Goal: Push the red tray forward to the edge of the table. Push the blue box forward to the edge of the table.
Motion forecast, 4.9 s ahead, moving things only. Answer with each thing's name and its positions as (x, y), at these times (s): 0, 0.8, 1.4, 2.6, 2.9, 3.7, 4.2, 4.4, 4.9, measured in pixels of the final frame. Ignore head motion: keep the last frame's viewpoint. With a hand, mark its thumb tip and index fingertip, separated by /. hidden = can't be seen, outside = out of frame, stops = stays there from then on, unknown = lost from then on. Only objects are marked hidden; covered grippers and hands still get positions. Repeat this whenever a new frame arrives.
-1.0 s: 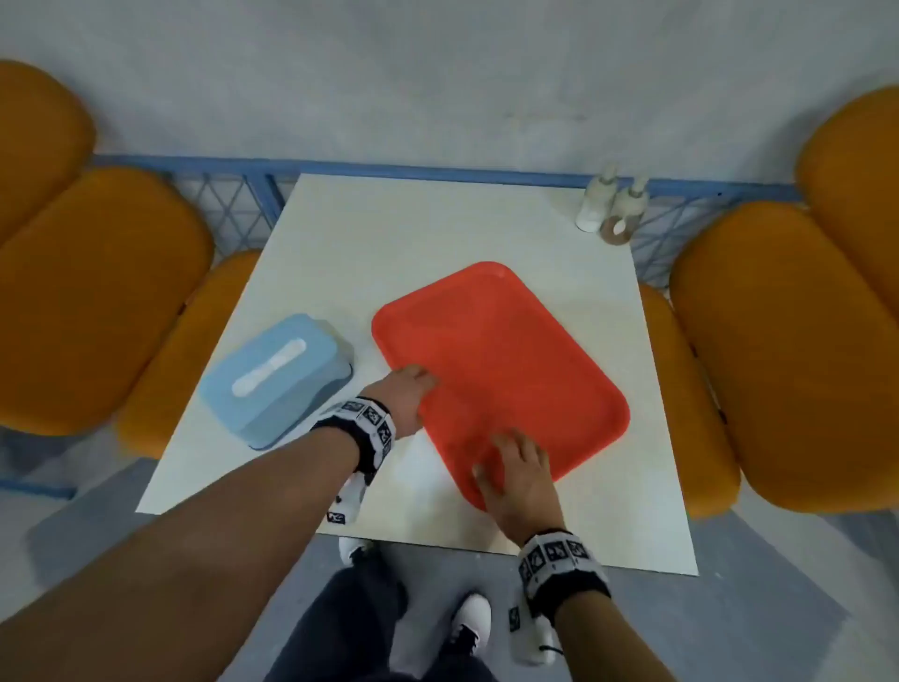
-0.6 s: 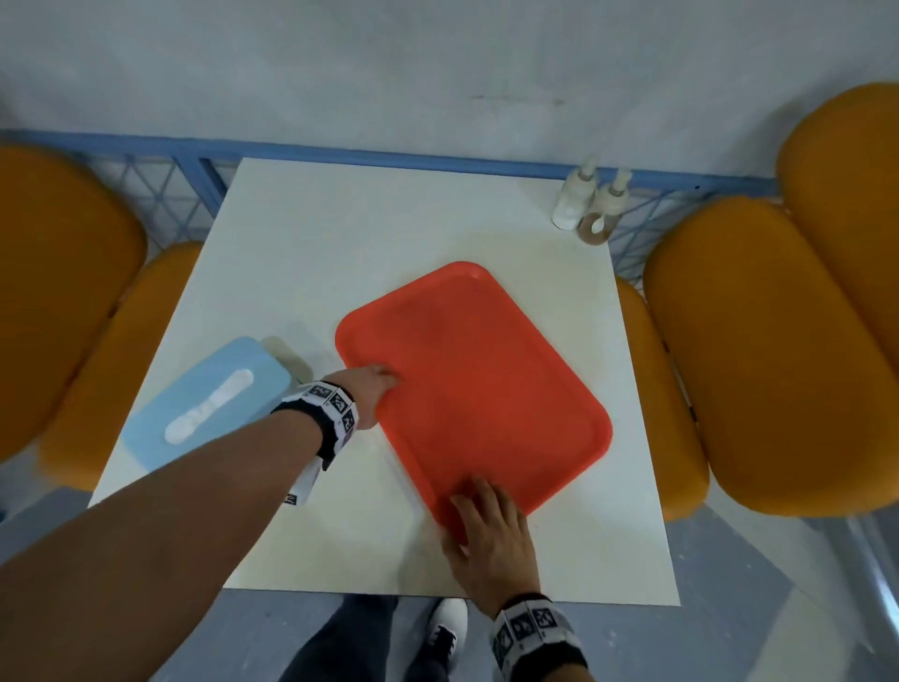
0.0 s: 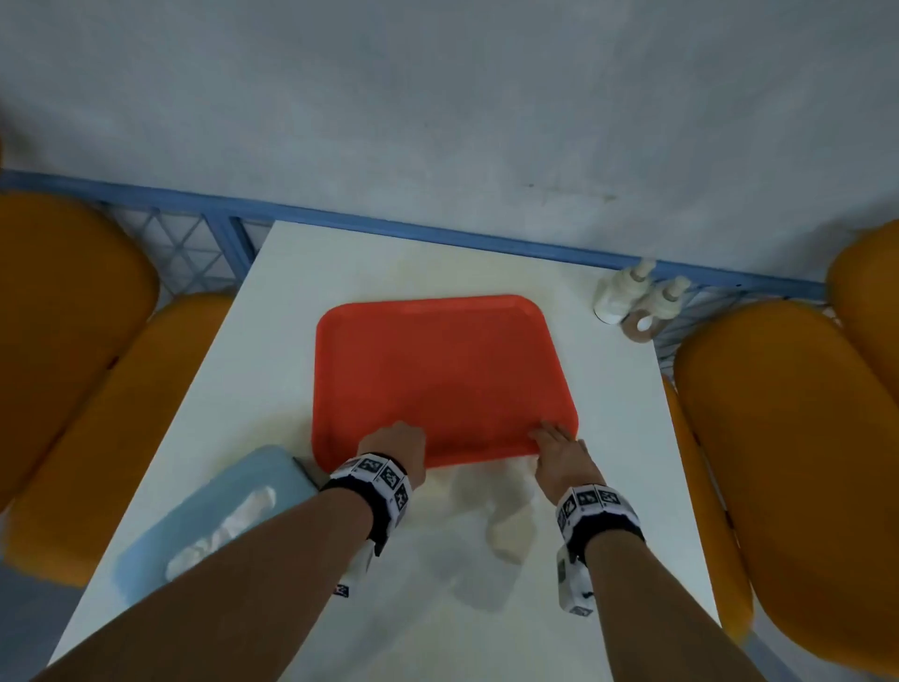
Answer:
red plastic tray: (441, 377) (455, 313) (462, 308) (486, 308) (487, 305) (498, 309) stops
light blue tissue box: (218, 532) (218, 532) (218, 532) (218, 532) (218, 532) (218, 532) (218, 532) (218, 532) (236, 490)
left hand: (406, 461)/(404, 454) (371, 372)/(367, 367) (428, 375)/(409, 343) (452, 365)/(432, 341) (455, 362)/(433, 338) (427, 345)/(412, 329) (174, 476)/(183, 438) (119, 611)/(136, 502) (159, 614)/(132, 473)
right hand: (549, 456)/(530, 429) (525, 383)/(524, 373) (522, 355)/(534, 333) (538, 373)/(555, 343) (539, 370)/(557, 342) (553, 376)/(555, 365) (387, 532)/(376, 511) (266, 590)/(318, 498) (211, 495)/(292, 438)

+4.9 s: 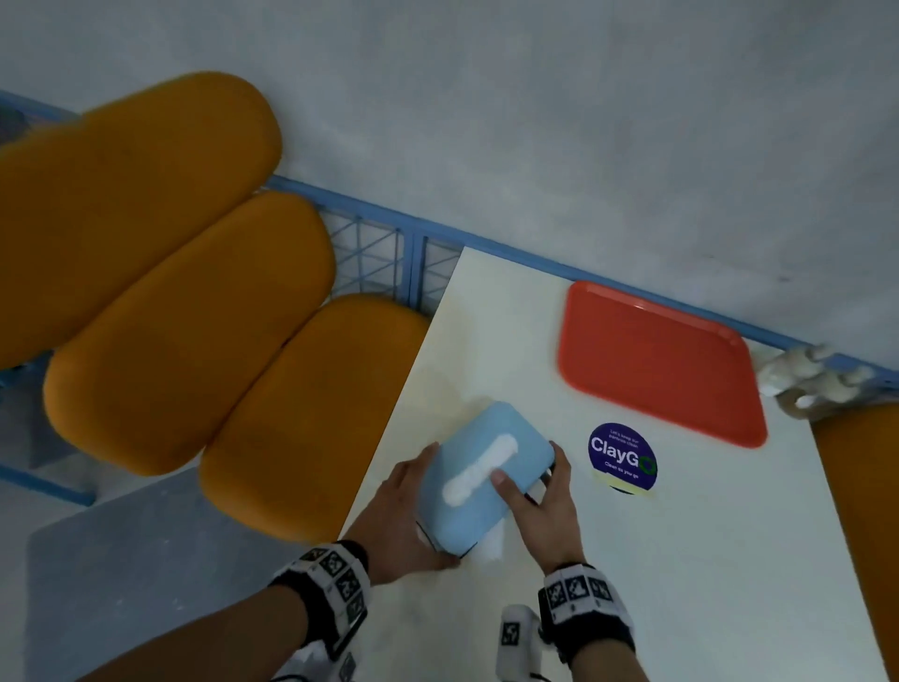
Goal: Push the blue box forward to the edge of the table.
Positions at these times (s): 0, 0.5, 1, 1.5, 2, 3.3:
light blue tissue box: (482, 475) (497, 317) (495, 298) (497, 291) (503, 269) (503, 269)
left hand: (464, 564)/(433, 443) (500, 355)/(464, 277) (503, 312)/(479, 254) (490, 288)/(495, 282) (477, 255)/(483, 244) (482, 256)/(482, 248)
right hand: (498, 476)/(546, 441) (521, 292)/(549, 276) (524, 263)/(539, 256) (531, 278)/(529, 271) (534, 270)/(529, 260) (542, 276)/(538, 267)

